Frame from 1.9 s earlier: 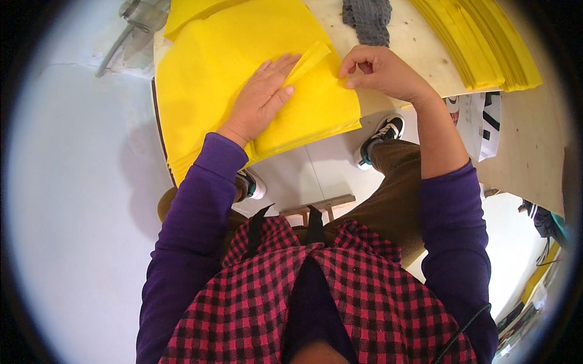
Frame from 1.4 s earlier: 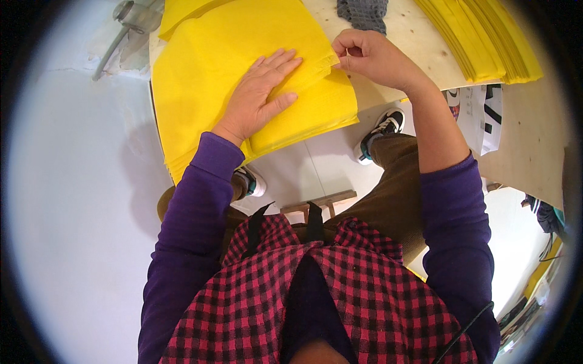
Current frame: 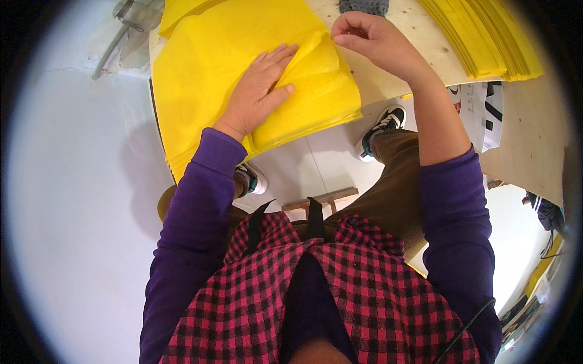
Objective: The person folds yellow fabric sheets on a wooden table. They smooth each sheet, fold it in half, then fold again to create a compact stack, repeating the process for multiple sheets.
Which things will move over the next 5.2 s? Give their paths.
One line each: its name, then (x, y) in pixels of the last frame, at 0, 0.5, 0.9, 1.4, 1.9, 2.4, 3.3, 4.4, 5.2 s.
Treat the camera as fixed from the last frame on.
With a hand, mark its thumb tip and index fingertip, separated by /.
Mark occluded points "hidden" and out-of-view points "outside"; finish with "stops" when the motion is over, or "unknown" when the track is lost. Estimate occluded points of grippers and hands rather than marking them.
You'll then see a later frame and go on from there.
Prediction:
gray waffle-weave cloth: (364, 6) (364, 6) (362, 3) (370, 19) (377, 23) stops
right hand: (334, 42)/(339, 41) (342, 73)/(341, 69) (363, 24)/(365, 17) (352, 38)/(369, 44) (343, 75)/(342, 69) (337, 60)/(343, 60) (321, 39)/(322, 35) (327, 53)/(327, 49) (343, 75)/(345, 69)

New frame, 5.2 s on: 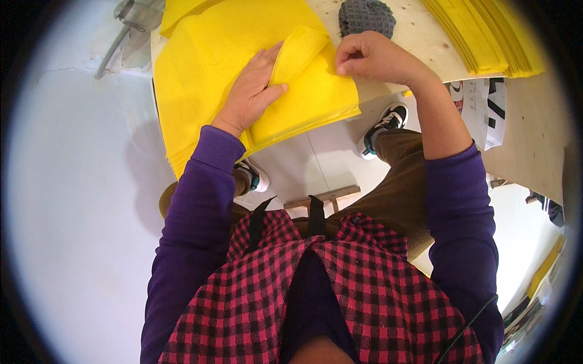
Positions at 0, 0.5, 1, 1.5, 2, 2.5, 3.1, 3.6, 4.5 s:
right hand: (342, 71)/(344, 65) (366, 37)/(373, 34) (347, 81)/(343, 73) (339, 66)/(341, 63) (324, 49)/(330, 47) (345, 84)/(341, 75) (332, 56)/(333, 55) (342, 66)/(340, 60) (331, 61)/(337, 59)

